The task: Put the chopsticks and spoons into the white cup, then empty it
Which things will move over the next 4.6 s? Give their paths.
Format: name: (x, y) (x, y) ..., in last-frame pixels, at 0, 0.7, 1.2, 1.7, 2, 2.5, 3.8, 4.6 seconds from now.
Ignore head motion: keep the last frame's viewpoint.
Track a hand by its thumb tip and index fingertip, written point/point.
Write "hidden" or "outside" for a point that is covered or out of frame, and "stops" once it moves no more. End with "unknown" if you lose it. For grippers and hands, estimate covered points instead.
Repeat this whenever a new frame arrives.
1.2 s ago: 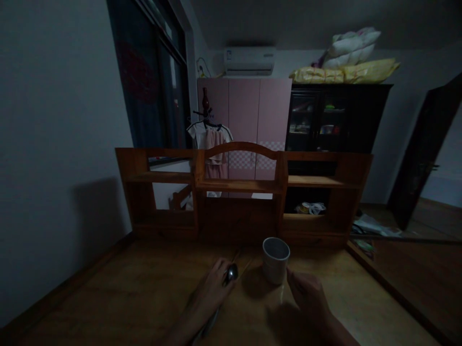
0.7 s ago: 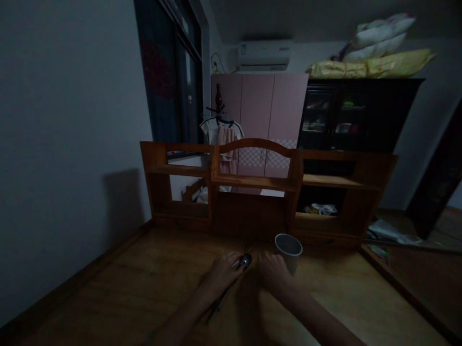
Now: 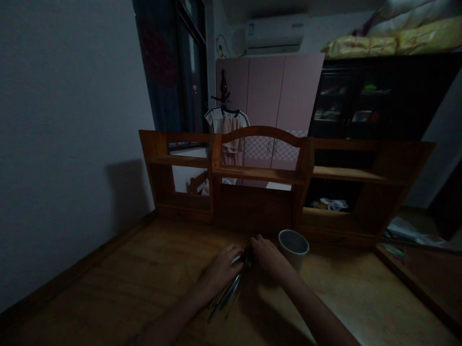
pair of wooden chopsticks: hidden hidden (253, 297) (254, 283) (253, 243) (253, 250) (263, 245) (281, 233)
left hand: (243, 263)/(247, 254) (237, 262)/(236, 260) (236, 258)/(237, 258) (235, 235)/(237, 237) (247, 246)/(248, 244) (253, 257)/(252, 253) (252, 255)/(255, 253) (237, 257)/(237, 259)
right hand: (261, 251)/(251, 241) (257, 256)/(251, 256) (259, 247)/(255, 245) unknown

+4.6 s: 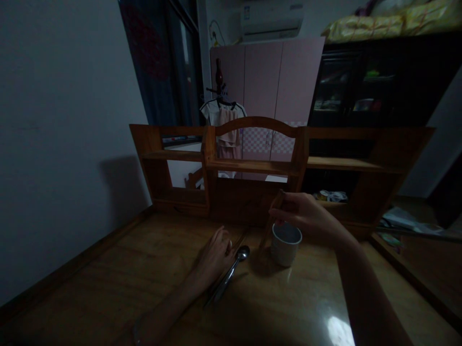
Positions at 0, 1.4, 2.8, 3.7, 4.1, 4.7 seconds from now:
pair of wooden chopsticks: (271, 223) (273, 227) (263, 247) stops
left hand: (232, 249)/(232, 250) (235, 259)/(233, 258) (257, 248)/(259, 245) (252, 250)/(256, 249) (248, 250)/(255, 248) (257, 257)/(259, 251)
right hand: (273, 213)/(274, 214) (274, 212)/(276, 214) (266, 232)/(265, 236) stops

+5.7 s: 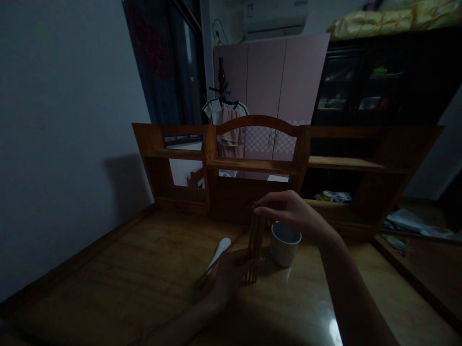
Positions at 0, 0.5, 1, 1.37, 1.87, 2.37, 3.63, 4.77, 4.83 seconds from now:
pair of wooden chopsticks: (258, 244) (258, 242) (259, 242) (259, 243) (259, 243) (262, 241) hidden (308, 246) (303, 249)
pair of wooden chopsticks: (251, 244) (252, 242) (253, 242) (253, 243) (254, 243) (256, 243) (225, 240) (231, 263) (231, 263)
right hand: (258, 213)/(256, 213) (258, 204)/(258, 205) (270, 187)/(261, 199) (261, 206)/(259, 207) (261, 205)/(257, 206) (268, 200)/(264, 202) unknown

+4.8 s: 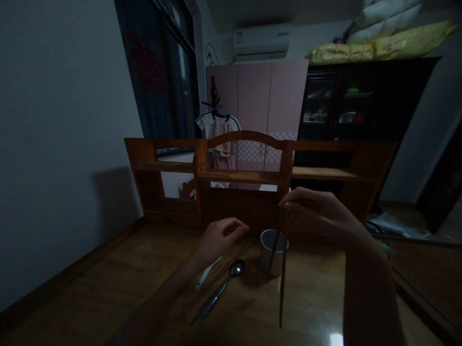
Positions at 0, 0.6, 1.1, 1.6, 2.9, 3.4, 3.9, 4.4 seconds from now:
pair of wooden chopsticks: (282, 256) (258, 252) (254, 252) (253, 255) (287, 215) (281, 220) (272, 228) (269, 227)
left hand: (247, 230)/(247, 233) (273, 240)/(273, 239) (271, 246)/(268, 247) (268, 259)/(269, 254) (271, 239)/(276, 234) (269, 236)/(266, 228) (280, 257)/(277, 237) (280, 258)/(275, 234)
right hand: (289, 206)/(285, 208) (265, 224)/(260, 220) (264, 224)/(260, 224) (263, 228)/(264, 227) (308, 205)/(306, 202) (292, 206)/(291, 207) (273, 215)/(279, 219) (271, 214)/(275, 219)

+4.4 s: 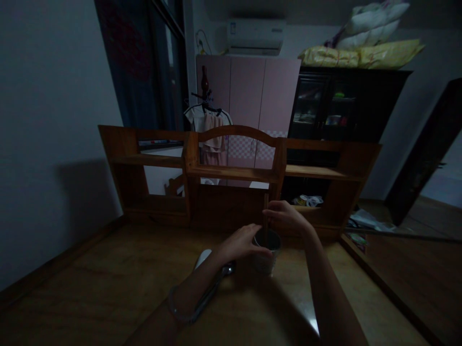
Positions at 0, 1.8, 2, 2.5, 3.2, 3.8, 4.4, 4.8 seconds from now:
pair of wooden chopsticks: hidden (211, 272) (214, 265) (213, 250) (251, 244) (248, 251) (242, 250) (246, 250)
right hand: (264, 211)/(268, 216) (300, 182)/(296, 190) (299, 183)/(295, 190) (296, 184)/(291, 192) (257, 201)/(256, 203) (257, 216)/(254, 215) (253, 218)/(254, 219) (257, 224)/(259, 224)

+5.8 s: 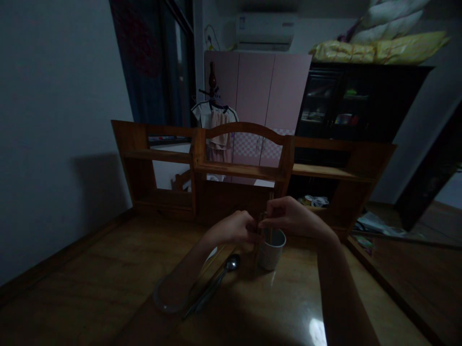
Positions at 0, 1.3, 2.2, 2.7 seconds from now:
left hand: (265, 242)/(256, 243) (268, 234)/(255, 238) (266, 229)/(257, 235) (265, 231)/(257, 236)
right hand: (261, 225)/(272, 224) (265, 217)/(275, 218) (287, 195)/(287, 196) (275, 197)/(278, 202)

